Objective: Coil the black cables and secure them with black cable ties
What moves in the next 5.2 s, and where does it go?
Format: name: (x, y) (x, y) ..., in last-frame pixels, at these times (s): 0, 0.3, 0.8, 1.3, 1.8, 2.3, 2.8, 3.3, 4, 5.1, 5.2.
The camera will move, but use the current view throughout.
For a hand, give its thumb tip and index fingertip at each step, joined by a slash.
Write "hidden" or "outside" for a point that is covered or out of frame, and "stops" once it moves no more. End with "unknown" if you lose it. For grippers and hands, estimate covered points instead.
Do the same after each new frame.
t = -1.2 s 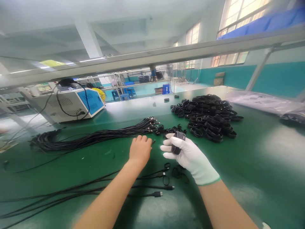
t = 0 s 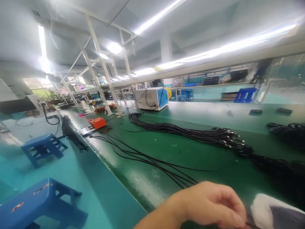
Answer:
black cable: (282, 217) (266, 222) (235, 200) (268, 207) (276, 212) (241, 185) (238, 193) (237, 189) (243, 173) hidden hidden
black cable: (152, 159) (152, 159) (152, 159) (152, 159) (152, 159) (152, 159) (152, 159) (152, 159) (152, 159) (176, 149) (177, 146)
black cable tie: (252, 225) (248, 220) (244, 214) (241, 213) (247, 199) hidden hidden hidden hidden hidden hidden
left hand: (246, 228)/(241, 220) outside outside/(252, 192) (224, 200)/(233, 216) (247, 192)/(234, 187) (235, 185)/(234, 171) (217, 177)/(235, 175) (221, 172)/(229, 169) (207, 160)/(206, 156) (214, 161)/(222, 166) (215, 157)/(223, 164)

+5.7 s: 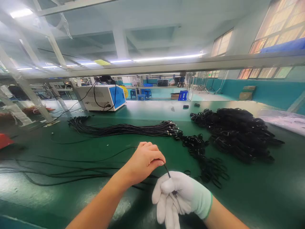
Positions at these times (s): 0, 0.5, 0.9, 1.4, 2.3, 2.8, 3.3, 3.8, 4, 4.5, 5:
black cable: (131, 148) (170, 195) (166, 175) (172, 184) (169, 190) (173, 178) (163, 195) (170, 178) (174, 170) (166, 177) (162, 194)
left hand: (164, 160)/(166, 165) (161, 191)/(161, 199) (166, 166)/(163, 167) (166, 186)/(161, 187) (164, 184)/(160, 183) (149, 178)/(151, 184) (155, 188)/(153, 189) (149, 172)/(154, 177) (151, 176)/(153, 181) (162, 184)/(157, 188) (161, 184)/(156, 180)
right hand: (166, 188)/(156, 204) (180, 148)/(171, 147) (170, 184)/(157, 190) (170, 175)/(161, 176) (168, 189)/(162, 190) (174, 164)/(172, 166) (163, 201)/(156, 201) (171, 166)/(163, 162) (175, 156)/(168, 151) (161, 171)/(156, 167) (159, 193)/(157, 191)

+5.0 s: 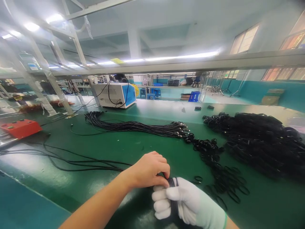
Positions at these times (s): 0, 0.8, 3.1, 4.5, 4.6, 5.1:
black cable: (173, 196) (178, 199) (176, 194) (221, 156) (217, 155) (207, 157)
black cable tie: hidden hidden hidden (199, 177) (199, 177) (189, 155)
left hand: (171, 186)/(166, 180) (171, 182)/(172, 182) (169, 185)/(182, 191) (179, 168)/(180, 171) (190, 174)/(192, 176) (188, 157)/(187, 161)
right hand: (171, 195)/(167, 192) (176, 194)/(163, 198) unknown

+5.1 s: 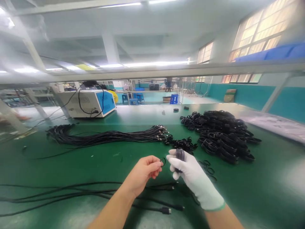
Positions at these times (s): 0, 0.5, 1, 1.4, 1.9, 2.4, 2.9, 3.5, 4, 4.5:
black cable: (180, 160) (174, 183) (171, 177) (157, 185) (153, 188) (161, 195) (160, 197) (151, 179) (148, 184) (149, 185)
black cable tie: (163, 162) (154, 189) (148, 199) (152, 200) (144, 195) (147, 195) hidden hidden hidden hidden
left hand: (163, 164)/(163, 168) (146, 182)/(148, 186) (148, 215)/(154, 190) (153, 215)/(156, 180) (143, 193)/(148, 202) (153, 184)/(147, 183) (147, 190)/(160, 170) (146, 173)/(146, 177) (142, 178)/(145, 180) (142, 175)/(149, 171)
right hand: (169, 159)/(171, 153) (179, 190)/(164, 183) (168, 177)/(157, 170) (150, 208)/(146, 176) (149, 204)/(147, 188) (161, 213)/(150, 187) (162, 203)/(142, 196) (149, 186)/(149, 169) (146, 195)/(141, 181) (150, 189)/(142, 181)

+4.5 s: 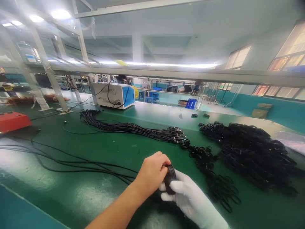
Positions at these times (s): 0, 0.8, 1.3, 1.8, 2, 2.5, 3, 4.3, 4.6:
black cable: hidden hidden (118, 180) (112, 162) (127, 168) (153, 170) (167, 199) (179, 202) (184, 185)
left hand: (163, 168)/(170, 167) (161, 169)/(163, 172) (141, 183)/(142, 183) (143, 158)/(148, 155) (160, 166)/(165, 165) (170, 168)/(174, 173) (173, 192)/(170, 196) (171, 179)/(171, 181) (157, 188)/(160, 194)

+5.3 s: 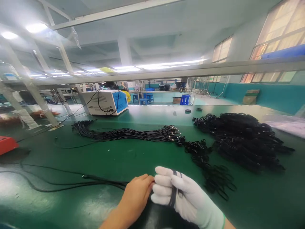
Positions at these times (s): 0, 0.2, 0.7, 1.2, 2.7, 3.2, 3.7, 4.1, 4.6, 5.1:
black cable: (173, 191) (177, 182) (167, 215) (176, 181) (171, 212) (170, 196) (172, 207) (176, 210) (174, 216) (167, 205)
right hand: (176, 179)/(169, 177) (176, 166)/(168, 161) (165, 212)/(158, 212) (175, 166)/(168, 161) (167, 199)/(157, 210) (168, 202)/(157, 215) (171, 224)/outside (171, 226)/(162, 227) unknown

